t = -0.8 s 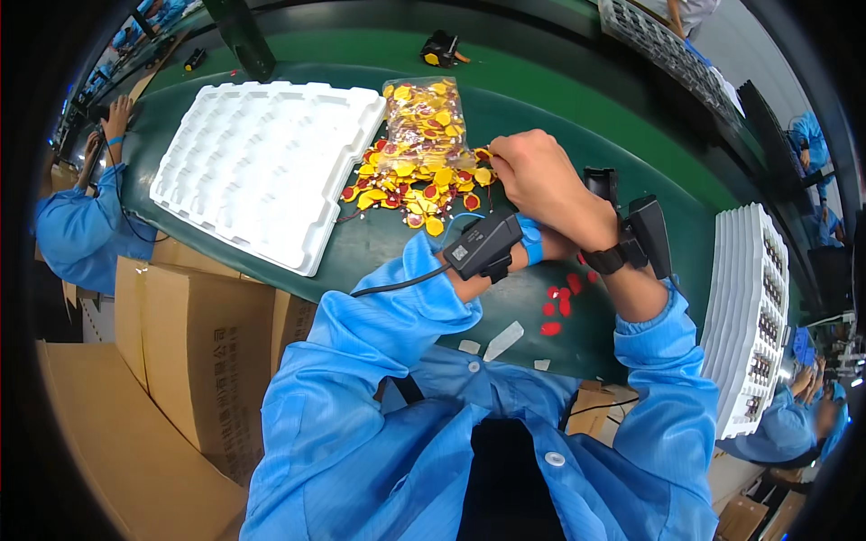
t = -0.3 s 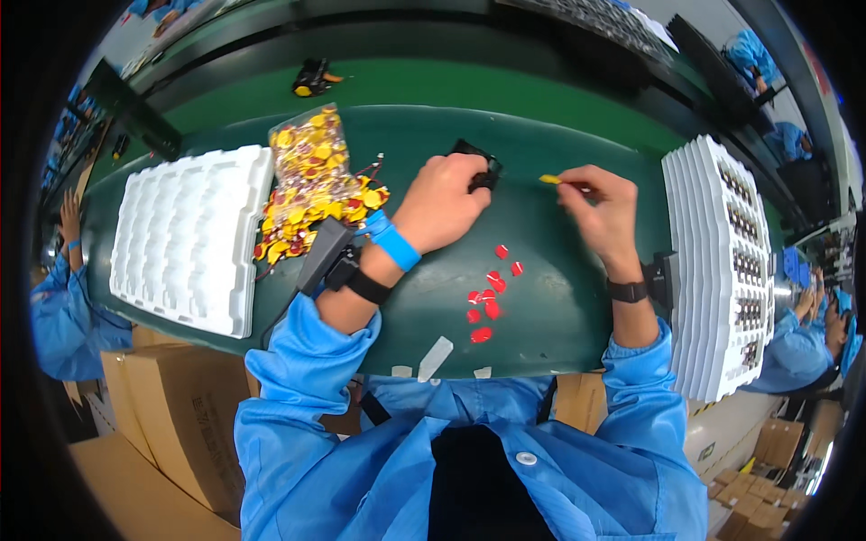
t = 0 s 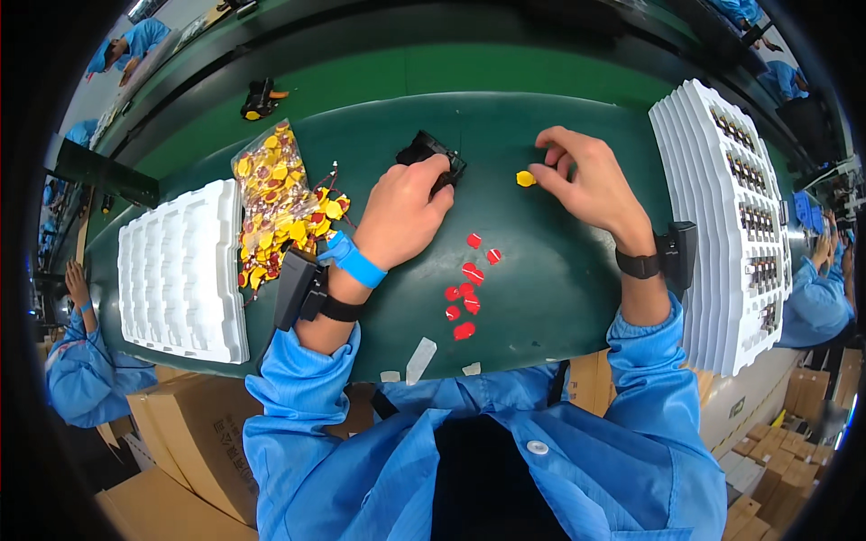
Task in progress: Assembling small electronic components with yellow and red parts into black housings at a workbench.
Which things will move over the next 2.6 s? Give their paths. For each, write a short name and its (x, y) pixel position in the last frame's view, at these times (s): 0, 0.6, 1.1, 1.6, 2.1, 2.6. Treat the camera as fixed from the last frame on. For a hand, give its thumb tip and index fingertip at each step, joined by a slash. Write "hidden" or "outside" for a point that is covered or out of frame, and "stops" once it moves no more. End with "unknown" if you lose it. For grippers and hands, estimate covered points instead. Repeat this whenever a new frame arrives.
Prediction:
black plastic housing: (433, 158) (467, 185) (458, 167) stops
yellow disc component with wire: (525, 179) (496, 191) (511, 169) (490, 181) (489, 183) (551, 129)
left hand: (449, 188)/(437, 179) (473, 205)/(482, 198) (466, 202)/(464, 190) (487, 200)/(490, 199) (486, 208)/(493, 201) (471, 274)/(462, 270)
right hand: (549, 170)/(548, 154) (505, 188)/(503, 188) (528, 161)/(519, 173) (506, 176)/(493, 189) (508, 178)/(497, 195) (571, 129)/(562, 150)

